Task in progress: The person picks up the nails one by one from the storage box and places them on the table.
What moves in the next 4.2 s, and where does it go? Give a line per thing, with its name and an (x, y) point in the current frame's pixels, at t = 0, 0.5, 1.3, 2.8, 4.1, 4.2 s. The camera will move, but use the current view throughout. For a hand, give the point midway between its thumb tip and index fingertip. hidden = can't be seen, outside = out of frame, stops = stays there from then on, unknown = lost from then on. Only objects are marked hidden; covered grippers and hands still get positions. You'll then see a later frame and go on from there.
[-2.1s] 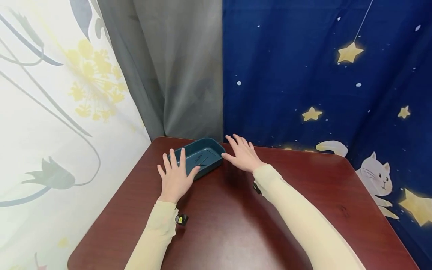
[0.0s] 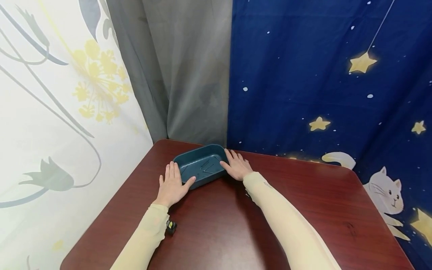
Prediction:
teal plastic storage box: (207, 167) (212, 168) hidden (252, 188) stops

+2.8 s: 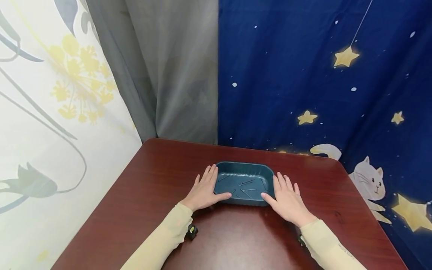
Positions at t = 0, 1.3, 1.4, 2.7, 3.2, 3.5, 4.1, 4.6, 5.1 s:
thin metal nail: (250, 190) (250, 190) (250, 190) (250, 186) (254, 182) (261, 178) (275, 177) (286, 184) (288, 191)
right hand: (264, 186) (249, 191) (250, 191) (253, 189) (258, 187) (264, 183) (279, 183) (290, 191) (290, 196)

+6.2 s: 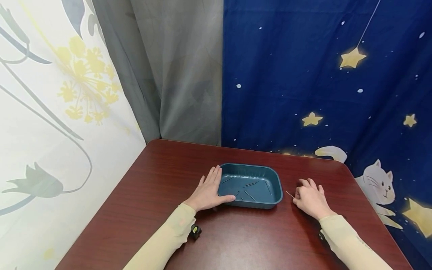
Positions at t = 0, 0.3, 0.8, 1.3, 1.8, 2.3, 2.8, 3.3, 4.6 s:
right hand: (294, 201) (293, 200) (286, 186) (270, 173) (252, 182) (246, 192) (244, 191) (246, 192) (260, 186)

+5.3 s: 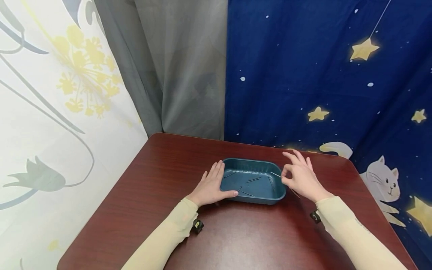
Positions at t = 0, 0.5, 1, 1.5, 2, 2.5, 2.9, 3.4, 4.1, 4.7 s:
thin metal nail: (277, 175) (289, 174) (295, 183) (297, 188) stops
right hand: (281, 180) (294, 181) (299, 189) (300, 194) (300, 194) (294, 182) (280, 171) (266, 175) stops

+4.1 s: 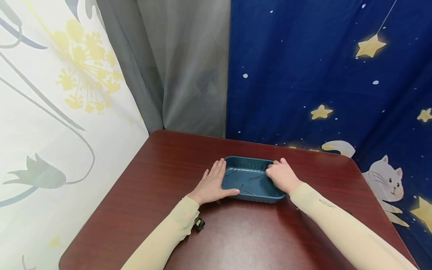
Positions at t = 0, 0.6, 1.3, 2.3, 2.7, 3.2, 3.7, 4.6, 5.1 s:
thin metal nail: hidden hidden (268, 178) (277, 165) (291, 167) (303, 174) (304, 182) (305, 185) (305, 187)
right hand: (267, 175) (268, 175) (265, 178) (279, 171) (294, 172) (305, 179) (308, 188) (308, 190) (300, 181)

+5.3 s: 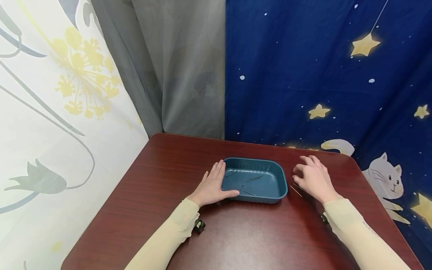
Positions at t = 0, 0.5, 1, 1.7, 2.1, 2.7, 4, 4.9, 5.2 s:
thin metal nail: (248, 193) (248, 193) (248, 193) (248, 193) (250, 191) (252, 189) (275, 176) (301, 170) (304, 174)
right hand: (291, 176) (262, 181) (251, 194) (250, 195) (253, 194) (255, 192) (278, 180) (307, 175) (310, 180)

